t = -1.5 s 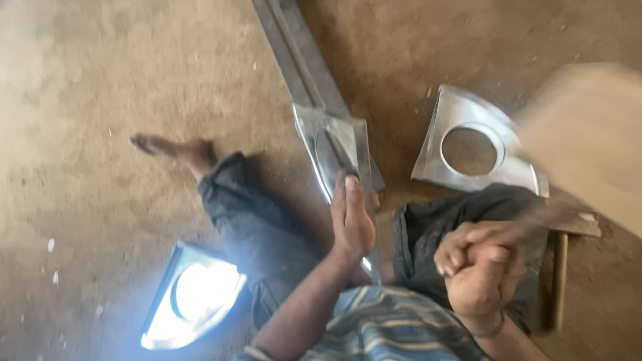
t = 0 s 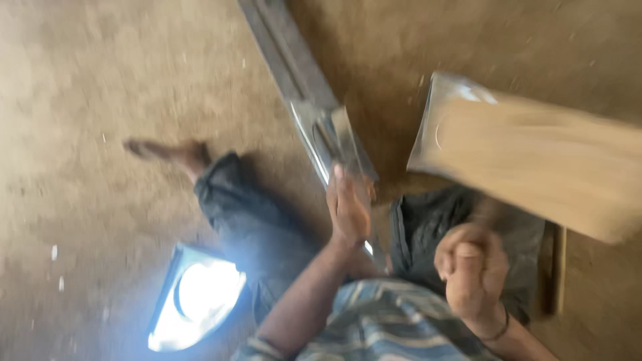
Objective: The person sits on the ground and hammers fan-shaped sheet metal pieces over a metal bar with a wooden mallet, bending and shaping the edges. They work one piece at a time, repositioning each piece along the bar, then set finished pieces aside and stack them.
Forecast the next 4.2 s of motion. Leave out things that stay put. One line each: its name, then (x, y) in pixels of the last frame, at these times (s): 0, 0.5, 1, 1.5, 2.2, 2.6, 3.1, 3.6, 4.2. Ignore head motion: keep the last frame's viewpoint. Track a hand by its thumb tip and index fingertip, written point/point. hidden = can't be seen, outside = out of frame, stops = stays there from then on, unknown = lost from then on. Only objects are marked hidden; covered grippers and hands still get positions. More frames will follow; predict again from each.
wooden mallet: (527, 175) (428, 166) (562, 167) (475, 165) (420, 182) (432, 171) (405, 178) stops
fan-shaped sheet metal piece with round hole: (331, 152) (332, 155) (329, 150) (331, 143) (326, 140) (325, 143) (318, 138) (350, 130) (296, 136)
left hand: (336, 170)/(361, 180) (339, 174)/(359, 176) (366, 193)/(358, 174) (358, 193)/(357, 169) (352, 189)/(352, 171) (276, 197)/(279, 201) (304, 177)/(294, 157) (332, 144)/(339, 141) (332, 162)/(316, 156)
right hand: (448, 239)/(441, 241) (437, 243)/(432, 251) (483, 237)/(473, 238) (478, 230)/(466, 230) (431, 240)/(432, 242) (431, 232)/(432, 233) (411, 242)/(417, 243) (411, 239)/(419, 235) (412, 231)/(420, 239)

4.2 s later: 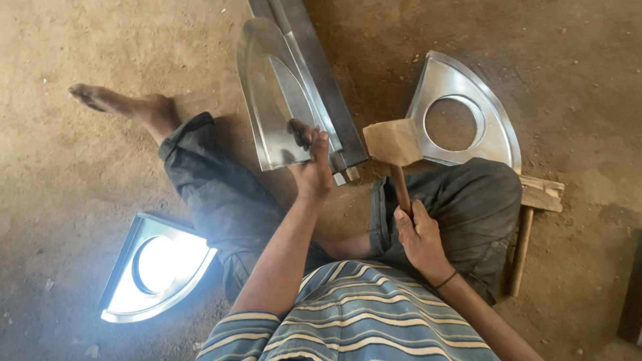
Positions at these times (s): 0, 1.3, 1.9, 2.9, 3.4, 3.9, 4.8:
wooden mallet: (393, 152) (369, 134) (363, 117) (372, 118) (383, 133) (383, 136) (381, 139)
fan-shaped sheet metal piece with round hole: (286, 98) (294, 96) (303, 80) (301, 86) (256, 139) (123, 282) (138, 274)
left hand: (323, 132)/(306, 124) (333, 130)/(317, 120) (344, 123)/(328, 117) (347, 115)/(334, 120) (236, 169)/(244, 168) (147, 268)/(167, 250) (185, 247)/(165, 263)
right hand: (397, 211)/(402, 220) (382, 191)/(391, 191) (386, 181)/(390, 174) (390, 185)/(395, 178) (375, 155)/(373, 157) unknown

